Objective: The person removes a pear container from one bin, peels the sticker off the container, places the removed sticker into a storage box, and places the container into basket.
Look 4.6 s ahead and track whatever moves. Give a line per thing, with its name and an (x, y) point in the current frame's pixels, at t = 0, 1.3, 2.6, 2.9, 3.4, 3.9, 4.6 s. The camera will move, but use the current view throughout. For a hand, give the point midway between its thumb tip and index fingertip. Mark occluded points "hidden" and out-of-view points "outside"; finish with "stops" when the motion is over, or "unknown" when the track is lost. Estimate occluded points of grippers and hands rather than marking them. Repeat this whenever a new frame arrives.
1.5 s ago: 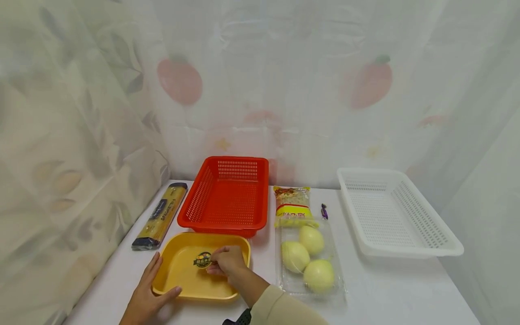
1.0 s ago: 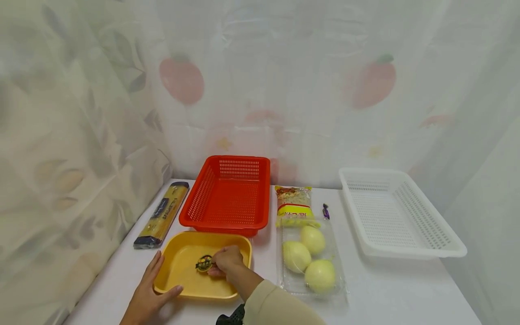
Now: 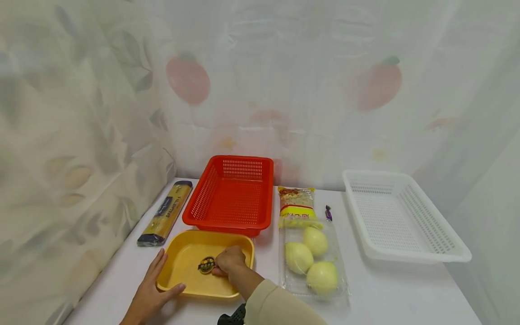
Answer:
right hand: (212, 265) (207, 250) (227, 243) (240, 240) (263, 236) (284, 237) (314, 233)

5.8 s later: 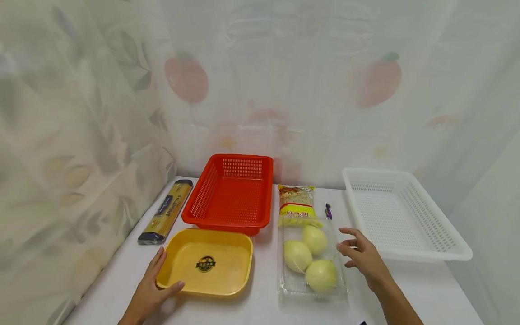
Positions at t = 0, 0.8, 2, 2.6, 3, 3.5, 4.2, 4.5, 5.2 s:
right hand: (334, 238) (328, 243) (323, 243) stops

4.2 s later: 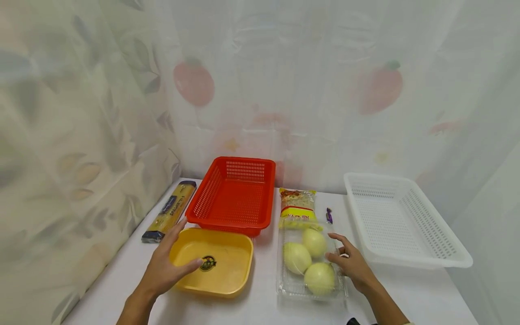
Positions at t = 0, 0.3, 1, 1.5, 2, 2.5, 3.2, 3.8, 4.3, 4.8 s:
left hand: (187, 240) (193, 236) (224, 230) (242, 230) (260, 234) (269, 236) (278, 239) (285, 246) (289, 248) (289, 247)

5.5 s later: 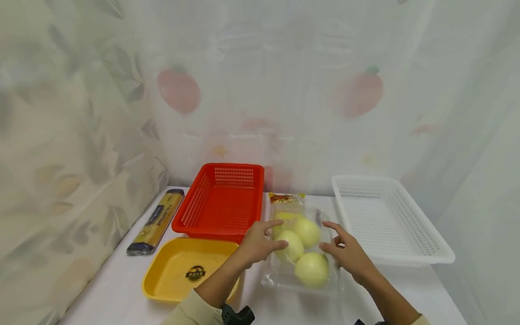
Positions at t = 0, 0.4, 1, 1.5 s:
clear plastic container of pears: (302, 249) (295, 238) (274, 222) (259, 209)
left hand: (281, 234) (272, 222) (252, 205) (239, 194)
right hand: (315, 234) (307, 225) (287, 210) (271, 198)

